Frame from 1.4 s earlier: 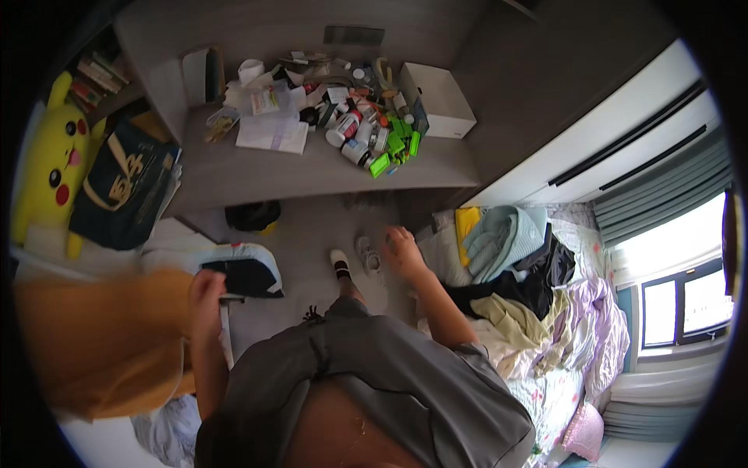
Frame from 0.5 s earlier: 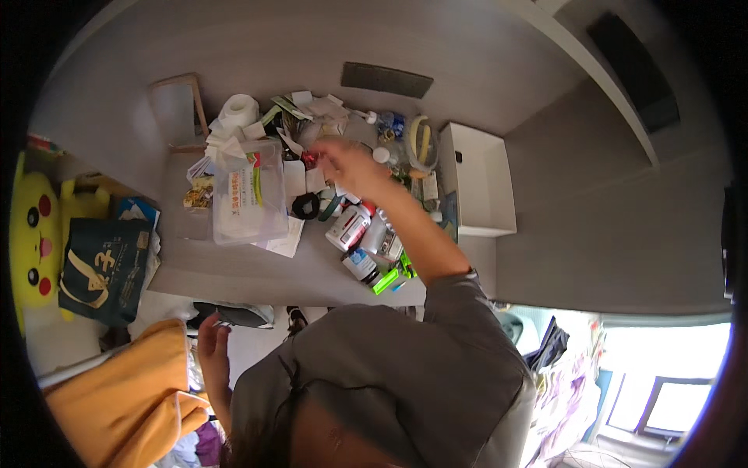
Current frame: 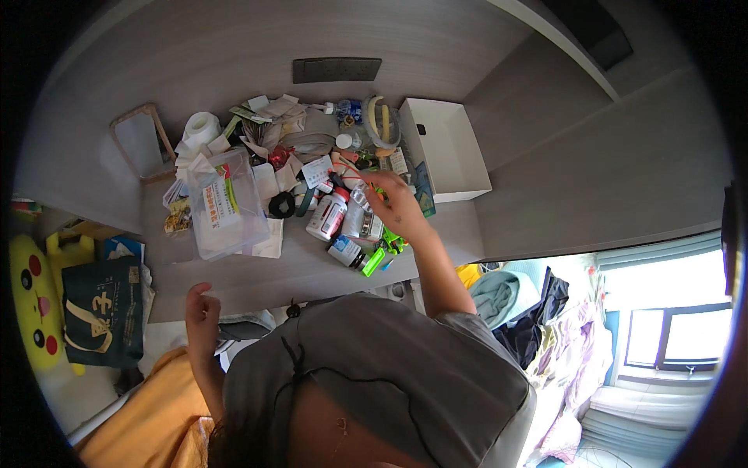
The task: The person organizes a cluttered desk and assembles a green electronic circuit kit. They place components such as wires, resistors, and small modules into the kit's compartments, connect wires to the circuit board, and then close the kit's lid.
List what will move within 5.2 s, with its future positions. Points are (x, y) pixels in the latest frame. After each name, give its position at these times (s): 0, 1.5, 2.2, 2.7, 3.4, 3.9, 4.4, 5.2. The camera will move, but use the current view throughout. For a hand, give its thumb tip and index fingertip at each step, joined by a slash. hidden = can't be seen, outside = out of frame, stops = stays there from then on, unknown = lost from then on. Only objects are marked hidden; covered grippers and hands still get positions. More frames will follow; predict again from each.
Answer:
clear plastic kit case: (227, 204) (203, 246) (244, 302) (264, 291) (268, 283) (269, 275) (269, 274) (262, 282)
white box with purple stripe: (268, 239) (268, 239) (268, 239) (268, 239) (222, 247) outside outside hidden
plain white box: (265, 181) (265, 181) (265, 181) (265, 181) (265, 181) (265, 181) (265, 181) (246, 191)
left hand: (214, 299)/(209, 283) (161, 271)/(182, 260) (198, 293)/(198, 280) (229, 283)/(215, 271) (228, 281)/(220, 272) (234, 276)/(219, 258) (242, 290)/(233, 273) (234, 324)/(224, 307)
right hand: (368, 197)/(364, 180) (307, 239)/(303, 222) (294, 295)/(295, 276) (294, 272)/(304, 247) (264, 250)/(262, 232) unknown

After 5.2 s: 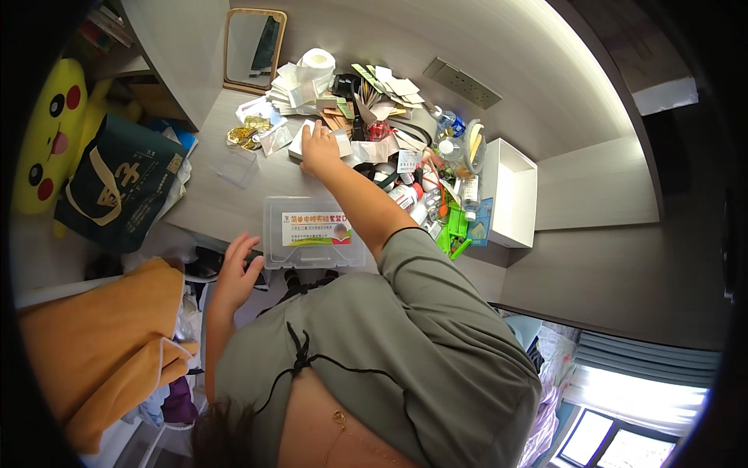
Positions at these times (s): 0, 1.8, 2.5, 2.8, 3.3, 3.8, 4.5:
plain white box: (320, 143) (679, 82) (668, 86) stops
left hand: (260, 260)/(256, 240) (356, 171)/(349, 94) (217, 194)/(210, 163) (180, 131)/(187, 105) unknown

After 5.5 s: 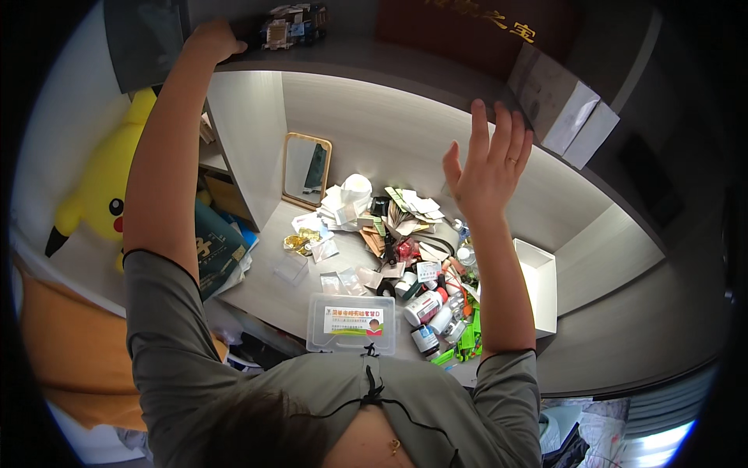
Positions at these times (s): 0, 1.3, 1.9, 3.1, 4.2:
toilet paper roll: (355, 191) (355, 191) (355, 191) (362, 192) (311, 30)
left hand: (239, 47)/(227, 23) (269, 79)/(275, 62) (274, 265)/(276, 252) (361, 203)/(358, 186) outside
right hand: (462, 144)/(478, 104) (467, 142)/(478, 99) (473, 134)/(481, 98) (476, 148)/(481, 99) (460, 149)/(476, 107)

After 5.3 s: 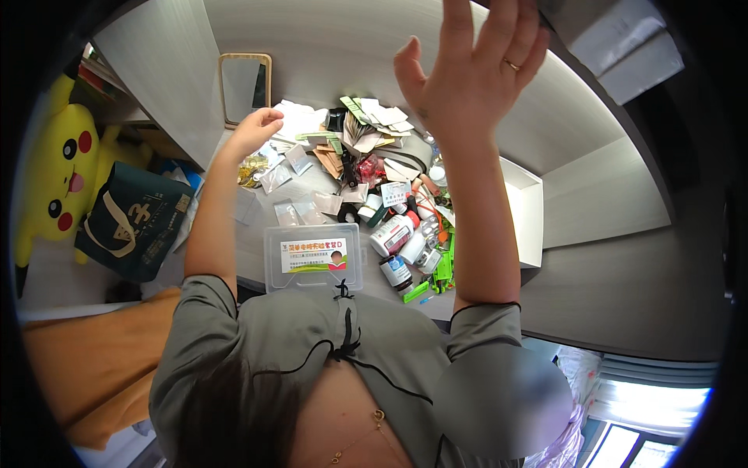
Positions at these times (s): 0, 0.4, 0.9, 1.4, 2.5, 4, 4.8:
stack of white tissues: (298, 122) (298, 122) (310, 108) (297, 97) outside hidden hidden
left hand: (281, 118)/(282, 112) (286, 148)/(304, 124) (300, 126)/(303, 126) (275, 107)/(280, 101) outside unknown
right hand: (435, 44)/outside (460, 44)/outside (464, 48)/outside (452, 49)/outside (444, 51)/outside (449, 51)/outside (422, 166)/(422, 153)

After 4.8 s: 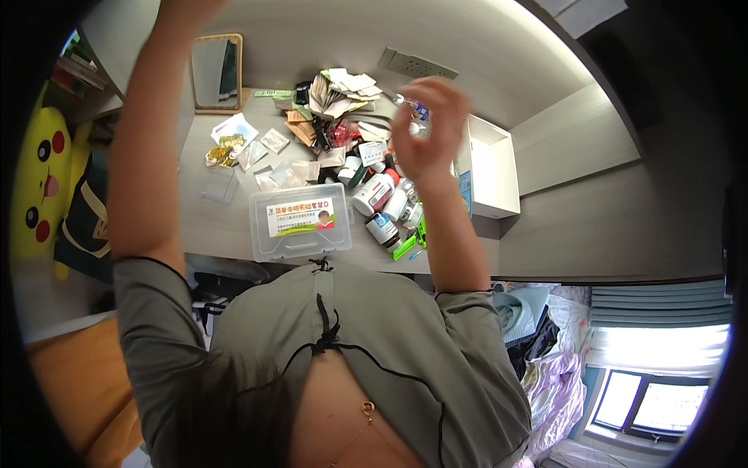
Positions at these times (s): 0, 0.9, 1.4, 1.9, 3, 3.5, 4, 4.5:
round black jar: (303, 92) (321, 92) (330, 92) (409, 145) (478, 193) stops
left hand: outside (228, 231)/(222, 210) (216, 268)/(211, 252) (232, 234)/(236, 221) (266, 236)/(248, 212) (265, 243)/(245, 223) (242, 192)/(223, 165) (245, 163)/(224, 145)
right hand: (404, 107)/(404, 92) (290, 100)/(291, 96) (298, 94)/(300, 87) (399, 150)/(426, 135) (446, 199)/(446, 190) (341, 263)/(339, 228) (366, 191)/(373, 175) (354, 188)/(386, 163)

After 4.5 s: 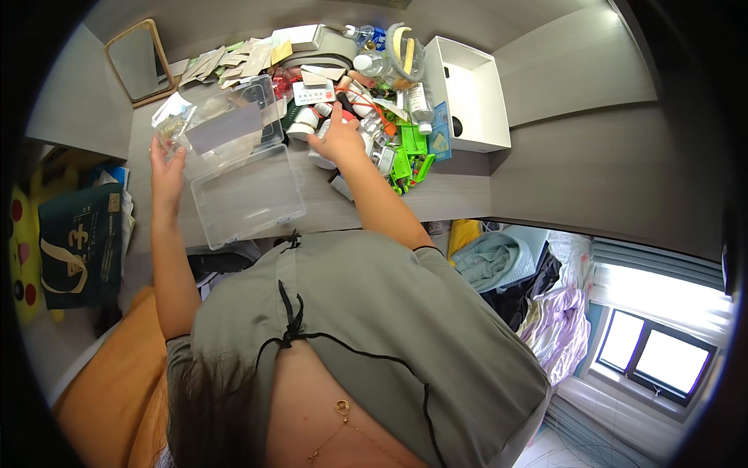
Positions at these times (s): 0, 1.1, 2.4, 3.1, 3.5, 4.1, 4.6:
white bottle with red cap: (327, 145) (479, 130) stops
clear jar with silver lid: (383, 159) (383, 159) (383, 159) (383, 159) (380, 161) (487, 101) (476, 110)
left hand: (181, 147)/(159, 134) (181, 197)/(168, 180) (204, 232)/(199, 213) (210, 236)/(205, 217) (209, 235)/(203, 219) (209, 234)/(204, 216) (212, 255)/(206, 239)
right hand: (309, 140)/(344, 104) (467, 125)/(488, 119) (476, 120)/(474, 119) (404, 158)/(411, 137) (371, 173)/(378, 143) (471, 100)/(495, 99) (466, 112)/(479, 103)

